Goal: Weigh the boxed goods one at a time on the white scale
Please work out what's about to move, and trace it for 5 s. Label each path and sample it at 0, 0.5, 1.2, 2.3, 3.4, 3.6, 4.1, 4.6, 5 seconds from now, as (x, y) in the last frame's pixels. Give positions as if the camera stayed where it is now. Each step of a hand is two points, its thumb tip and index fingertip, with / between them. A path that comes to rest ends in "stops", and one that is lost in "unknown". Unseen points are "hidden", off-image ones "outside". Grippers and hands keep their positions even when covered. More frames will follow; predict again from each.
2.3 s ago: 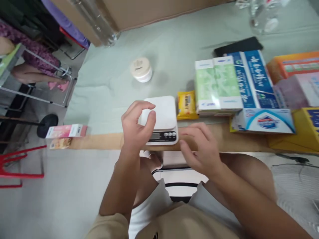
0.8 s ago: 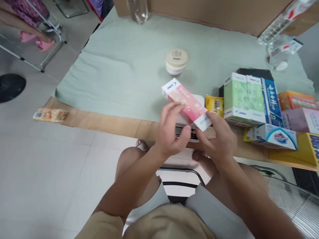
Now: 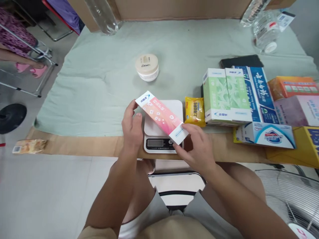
pink toothpaste box: (162, 118) (215, 101) (257, 84) (258, 90) stops
small orange snack packet: (30, 146) (30, 146) (30, 146) (30, 146) (38, 144) (71, 138) (166, 121) (161, 117) (187, 105)
left hand: (139, 111)/(138, 100) (201, 103)/(172, 55) (258, 73)/(258, 49) (136, 105)/(145, 112) outside outside (151, 117)/(152, 114) (164, 130)/(159, 109) (190, 117)/(188, 96)
right hand: (177, 141)/(180, 127) (211, 146)/(228, 136) (274, 136)/outside (218, 155)/(219, 154) (36, 153)/(29, 144) (66, 150)/(46, 139) (174, 141)/(175, 130) (191, 141)/(187, 136) (200, 139)/(196, 138)

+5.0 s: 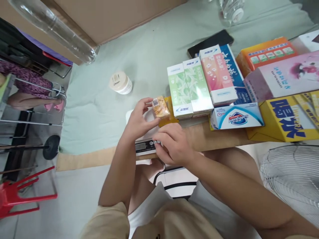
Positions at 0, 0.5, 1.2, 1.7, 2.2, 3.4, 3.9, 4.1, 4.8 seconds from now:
yellow COME ON box: (292, 118) (292, 118) (264, 105) outside (174, 120) (141, 121) (132, 120) (79, 140) (62, 162)
left hand: (158, 120)/(153, 101) (182, 123)/(175, 101) (303, 130)/(304, 91) outside (194, 199)/(152, 177) (108, 160)/(114, 141) unknown
right hand: (157, 142)/(152, 142) (153, 165)/(152, 161) outside unknown

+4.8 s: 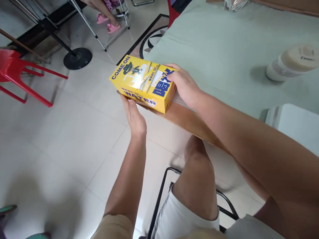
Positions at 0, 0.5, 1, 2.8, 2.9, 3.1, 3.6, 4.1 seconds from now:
yellow COME ON box: (143, 81) (134, 76) stops
yellow cream puff box: outside outside outside hidden outside (301, 115) (287, 120) (267, 109)
left hand: (130, 98)/(124, 88) (123, 93)/(118, 87) (246, 165)/(239, 163) unknown
right hand: (164, 75)/(158, 72) (151, 69)/(150, 65) outside/(308, 226) unknown

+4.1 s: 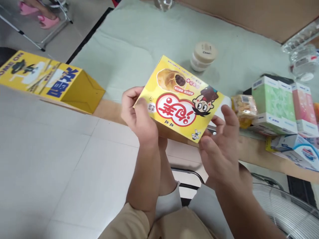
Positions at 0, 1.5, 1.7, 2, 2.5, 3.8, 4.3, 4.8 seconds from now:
yellow cream puff box: (179, 100) (123, 99) stops
white Super Meal box: outside outside outside outside outside (297, 169) (203, 115) (190, 111)
right hand: (199, 134)/(214, 105) (203, 168)/(191, 153) (272, 189)/(254, 175) outside/(308, 192) outside outside (251, 143)/(237, 120) (228, 142)/(262, 117)

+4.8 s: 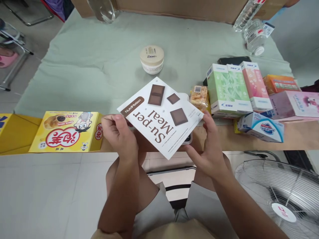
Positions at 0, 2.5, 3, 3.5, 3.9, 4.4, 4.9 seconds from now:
yellow COME ON box: (15, 133) hidden outside stops
white Super Meal box: (160, 116) (40, 94) (49, 93) stops
blue and white Safeguard soap box: (263, 127) (263, 127) (263, 127) (263, 127) (263, 127) (276, 126) (175, 115)
right hand: (184, 145)/(202, 116) (48, 84)/(48, 85) (49, 90)/(65, 101) (248, 172)/(246, 186) (281, 148)/(291, 139) (279, 158)/(308, 136) (181, 141)/(191, 116)

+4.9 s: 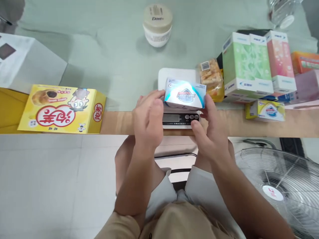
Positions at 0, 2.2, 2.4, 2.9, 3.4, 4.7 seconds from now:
blue and white Safeguard soap box: (185, 94) (116, 122) stops
yellow Safeguard soap box: (267, 111) (267, 111) (282, 105) (301, 112) (188, 91) (100, 106)
left hand: (156, 99)/(169, 94) (276, 128)/(267, 118) (288, 131)/(263, 108) (284, 147)/(269, 103) (179, 101)/(168, 85) (37, 90)/(32, 114)

